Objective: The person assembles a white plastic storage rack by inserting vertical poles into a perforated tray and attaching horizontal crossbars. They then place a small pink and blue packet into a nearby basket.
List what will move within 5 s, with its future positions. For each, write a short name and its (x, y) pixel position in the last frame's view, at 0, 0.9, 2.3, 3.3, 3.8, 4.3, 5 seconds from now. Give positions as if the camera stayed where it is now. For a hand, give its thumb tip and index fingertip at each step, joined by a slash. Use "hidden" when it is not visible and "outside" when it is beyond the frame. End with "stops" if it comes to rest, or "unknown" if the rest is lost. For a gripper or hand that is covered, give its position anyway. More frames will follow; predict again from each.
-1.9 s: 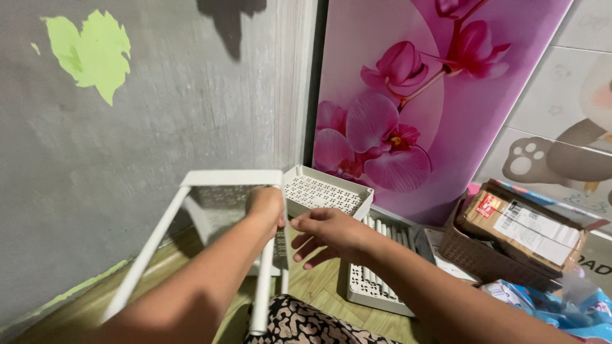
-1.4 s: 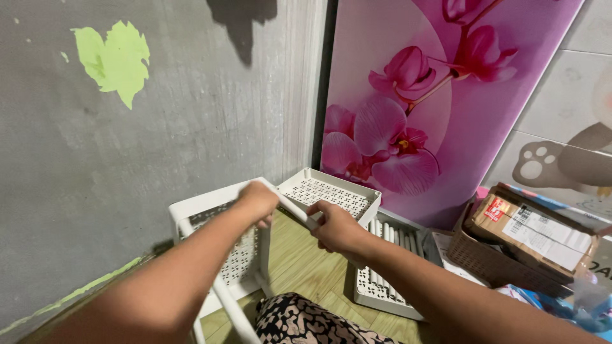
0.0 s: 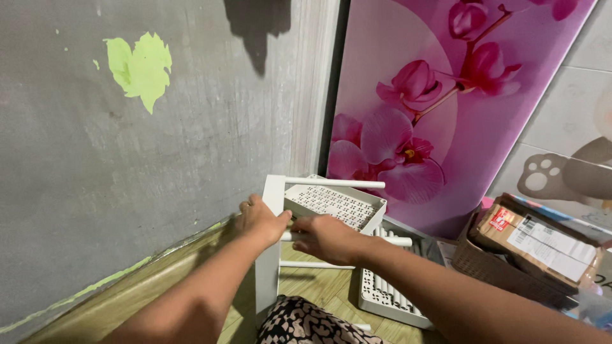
white plastic pole: (349, 239) (330, 238) (347, 245) (350, 243) (350, 242) (394, 272) (427, 275)
white plastic pole: (318, 266) (317, 264) (306, 262) (296, 260) (317, 263) (316, 264) (321, 262)
right hand: (296, 248)/(292, 233) (279, 242)/(284, 254) (275, 241)/(278, 240) (283, 243)/(289, 238) (278, 239)/(287, 247) (339, 264)/(339, 264) (420, 255)/(419, 245)

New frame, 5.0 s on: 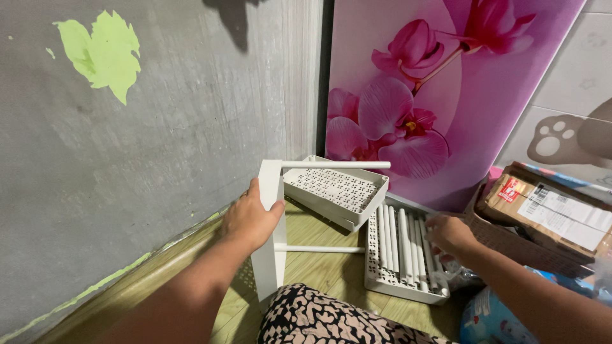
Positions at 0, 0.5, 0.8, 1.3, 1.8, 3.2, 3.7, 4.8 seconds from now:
white perforated plastic tray: (267, 237) (266, 239) (265, 240) (258, 239) (259, 255) (259, 258) (262, 260) (254, 255)
white plastic pole: (435, 256) (419, 263) (419, 263) (419, 263) hidden hidden hidden hidden
white plastic pole: (336, 164) (333, 171) (334, 177) (337, 191) (361, 209) (366, 218) (349, 205) (394, 222)
white plastic pole: (321, 249) (318, 251) (317, 252) (312, 249) (324, 256) (329, 261) (333, 266) (328, 256)
left hand: (280, 203)/(255, 182) (278, 207)/(254, 179) (279, 216)/(254, 182) (269, 249)/(249, 199) (274, 207)/(257, 179) (272, 213)/(257, 179) (273, 213)/(262, 181) (264, 203)/(247, 173)
right hand: (426, 234)/(425, 224) (376, 162)/(374, 148) (326, 187)/(327, 171) (294, 187)/(299, 180) (280, 197)/(291, 197) (287, 203)/(293, 198) (283, 199)/(295, 209) (335, 214)/(338, 212)

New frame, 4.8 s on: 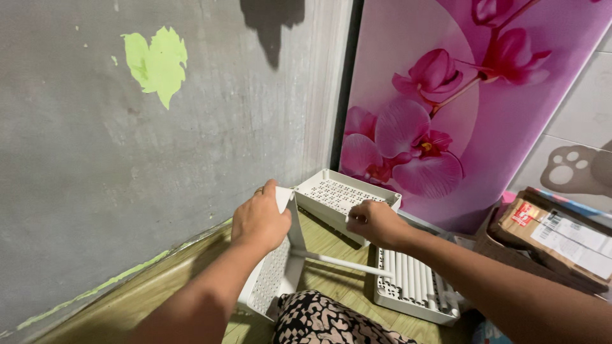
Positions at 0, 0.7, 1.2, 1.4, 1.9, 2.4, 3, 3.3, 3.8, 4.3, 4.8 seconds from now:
white perforated plastic tray: (273, 258) (279, 253) (237, 240) (233, 218) (278, 178) (333, 195) (329, 231) (326, 236) (320, 236) stops
white plastic pole: (406, 234) (442, 258) hidden hidden hidden hidden hidden hidden hidden hidden hidden
white plastic pole: (342, 263) (341, 264) (336, 233) (335, 216) (399, 180) (427, 167) (412, 213) (405, 225) (403, 251) (403, 250) (386, 238)
white plastic pole: hidden hidden (281, 294) (292, 280) (361, 268) (326, 281) (403, 163) (396, 176) (405, 188) (405, 186) (400, 184)
left hand: (285, 209)/(270, 180) (292, 206)/(279, 179) (223, 193)/(219, 166) (210, 175)/(206, 144) (243, 132)/(237, 98) (285, 202)/(272, 157) (330, 221)/(313, 179) (328, 230)/(312, 191) (321, 241)/(323, 189) (326, 244)/(329, 188) (330, 254)/(334, 193)
right hand: (349, 224)/(353, 222) (440, 223)/(436, 220) (354, 237)/(354, 234) (344, 219)/(342, 193) (382, 175)/(388, 181) (396, 157)/(397, 157) (348, 215)/(350, 202) (347, 224)/(351, 215) (327, 224)/(329, 220) (326, 225)/(337, 228) (327, 222)/(333, 231)

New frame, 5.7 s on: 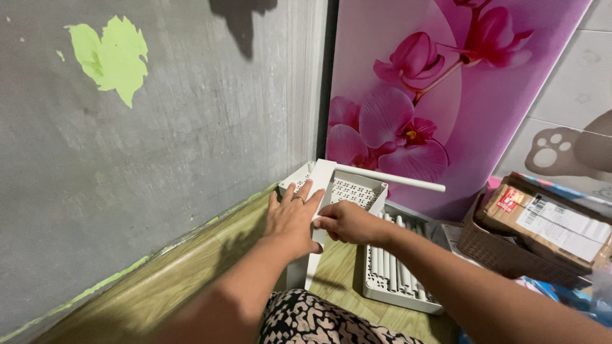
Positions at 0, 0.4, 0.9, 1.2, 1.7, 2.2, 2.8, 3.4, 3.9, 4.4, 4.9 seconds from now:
white plastic pole: (381, 237) (389, 243) (376, 229) (391, 237) (394, 240) (388, 239) (380, 237) (412, 245) (398, 254) stops
white plastic pole: (390, 178) (390, 178) (390, 177) (389, 174) (388, 178) (385, 176) (386, 180) (387, 177) (380, 171) (383, 172) (387, 187)
right hand: (318, 222)/(321, 229) (318, 225)/(327, 226) (315, 221)/(319, 233) (321, 224)/(328, 221) (307, 224)/(317, 224) (312, 224)/(319, 223) (308, 223)/(315, 229) (319, 235)/(333, 237) (410, 228)/(410, 228) (428, 219)/(432, 215) (383, 191)/(380, 173)

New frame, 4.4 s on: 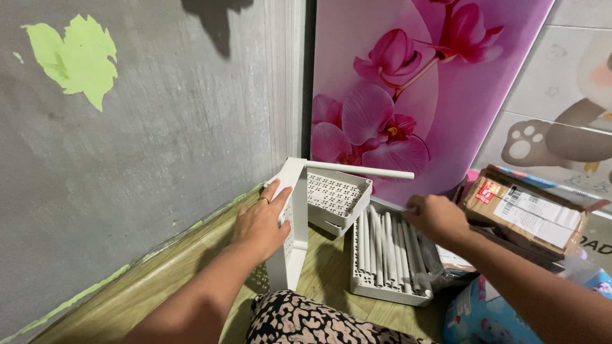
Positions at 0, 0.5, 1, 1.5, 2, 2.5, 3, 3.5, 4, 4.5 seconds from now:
white perforated plastic tray: (285, 231) (291, 234) (265, 249) (264, 254) (265, 252) (268, 248) (266, 248) (268, 249) stops
white plastic pole: (360, 169) (365, 184) (351, 203) (354, 209) (358, 205) (348, 204) (369, 213) (363, 222) (370, 220) (372, 217)
left hand: (288, 223)/(288, 186) (275, 233)/(291, 198) (273, 226)/(259, 197) (280, 217)/(291, 185) (282, 215)/(291, 183) (281, 214)/(290, 183) (281, 213)/(289, 182) (281, 217)/(294, 186) stops
right hand: (406, 213)/(410, 209) (360, 188)/(357, 170) (329, 198)/(323, 189) (310, 197)/(318, 195) (313, 195)/(317, 194) (301, 191)/(311, 196) (312, 195)/(320, 197) (317, 194)/(316, 210) (320, 201)/(331, 206) (328, 202)/(335, 204)

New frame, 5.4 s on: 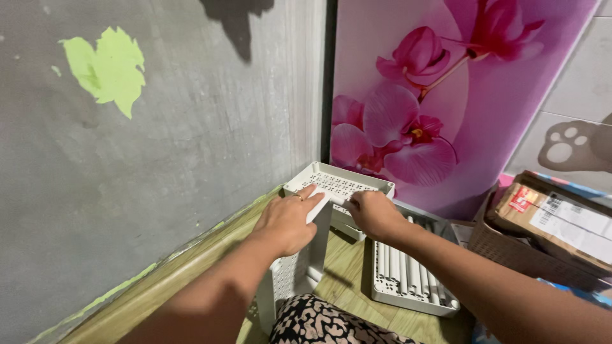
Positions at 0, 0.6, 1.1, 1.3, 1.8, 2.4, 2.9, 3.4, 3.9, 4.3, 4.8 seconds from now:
white perforated plastic tray: (295, 260) (291, 262) (292, 262) (292, 262) (291, 261) (291, 261) (290, 260) (290, 261) (289, 262) (292, 261) (272, 253)
white plastic pole: (392, 223) (380, 216) (385, 222) (401, 230) (377, 212) (383, 220) (379, 213) (385, 219) (416, 225) (438, 211) (429, 265)
left hand: (308, 225)/(319, 194) (305, 226)/(318, 195) (305, 226)/(317, 195) (305, 225)/(317, 194) (304, 223)/(315, 193) (302, 225)/(315, 192) (304, 224)/(315, 193) (304, 225)/(315, 193) (303, 220)/(312, 189) (305, 220)/(301, 184) (274, 209)/(266, 192)
right hand: (344, 205)/(355, 211) (330, 202)/(336, 208) (332, 201)/(341, 207) (331, 203)/(338, 202) (328, 197)/(334, 211) (328, 200)/(338, 205) (328, 198)/(336, 204) (332, 201)/(342, 206) (389, 213)/(392, 212) (444, 197)/(446, 194) (419, 247)/(421, 247)

